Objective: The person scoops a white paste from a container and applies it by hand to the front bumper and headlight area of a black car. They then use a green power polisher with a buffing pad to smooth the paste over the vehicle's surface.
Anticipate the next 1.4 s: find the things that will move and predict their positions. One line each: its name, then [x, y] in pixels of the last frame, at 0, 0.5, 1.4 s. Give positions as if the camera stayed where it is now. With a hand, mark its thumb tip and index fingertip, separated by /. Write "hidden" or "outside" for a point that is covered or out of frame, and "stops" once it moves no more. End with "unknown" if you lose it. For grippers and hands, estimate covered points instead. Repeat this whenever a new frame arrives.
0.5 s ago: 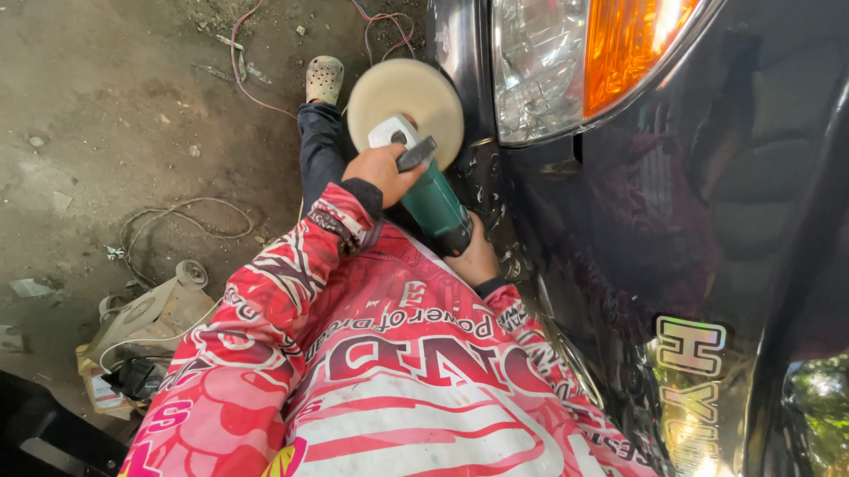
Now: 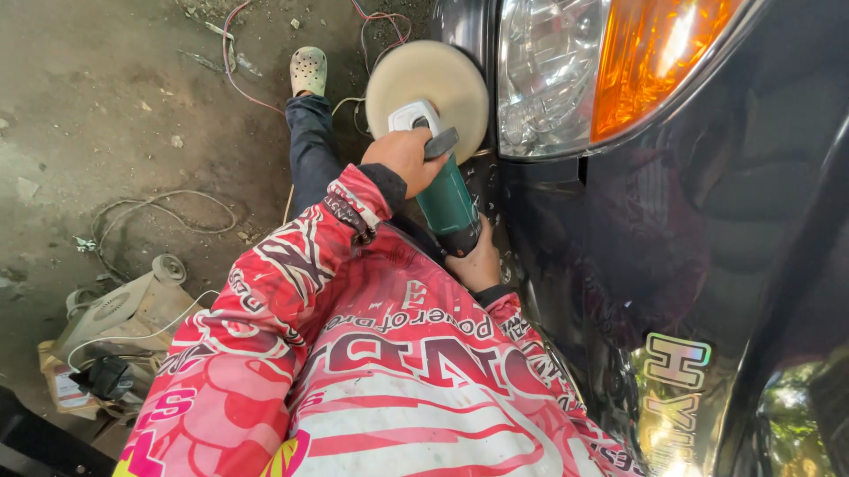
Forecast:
green power polisher with buffing pad: [434, 155] [424, 93] [429, 113]
left hand: [446, 156]/[431, 153] [442, 85]/[422, 81] [457, 107]/[438, 102]
right hand: [451, 253]/[481, 210] [439, 209]/[474, 165] [441, 221]/[476, 179]

